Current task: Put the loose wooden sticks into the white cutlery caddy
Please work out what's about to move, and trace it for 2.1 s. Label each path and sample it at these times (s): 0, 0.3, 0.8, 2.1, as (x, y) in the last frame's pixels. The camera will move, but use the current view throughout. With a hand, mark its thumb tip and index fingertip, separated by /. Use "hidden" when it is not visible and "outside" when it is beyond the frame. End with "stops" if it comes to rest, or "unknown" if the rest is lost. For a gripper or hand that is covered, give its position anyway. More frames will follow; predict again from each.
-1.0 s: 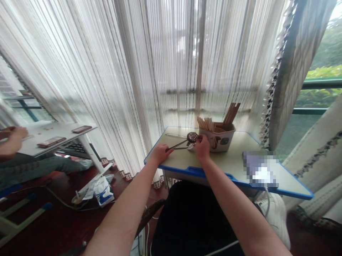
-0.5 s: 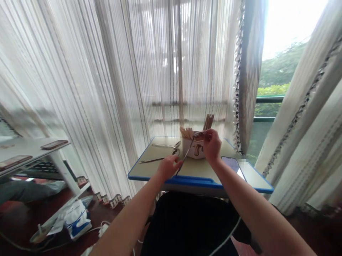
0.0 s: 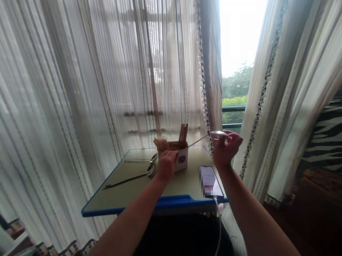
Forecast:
metal slotted ladle: (201, 139) (204, 135) (198, 140) (192, 141)
left hand: (178, 156)/(179, 152) (182, 145)/(183, 145) (186, 151)/(187, 149) (186, 151)/(187, 148)
right hand: (222, 136)/(226, 133) (225, 136)/(224, 131) (211, 141)/(210, 136) (201, 139)/(199, 136)

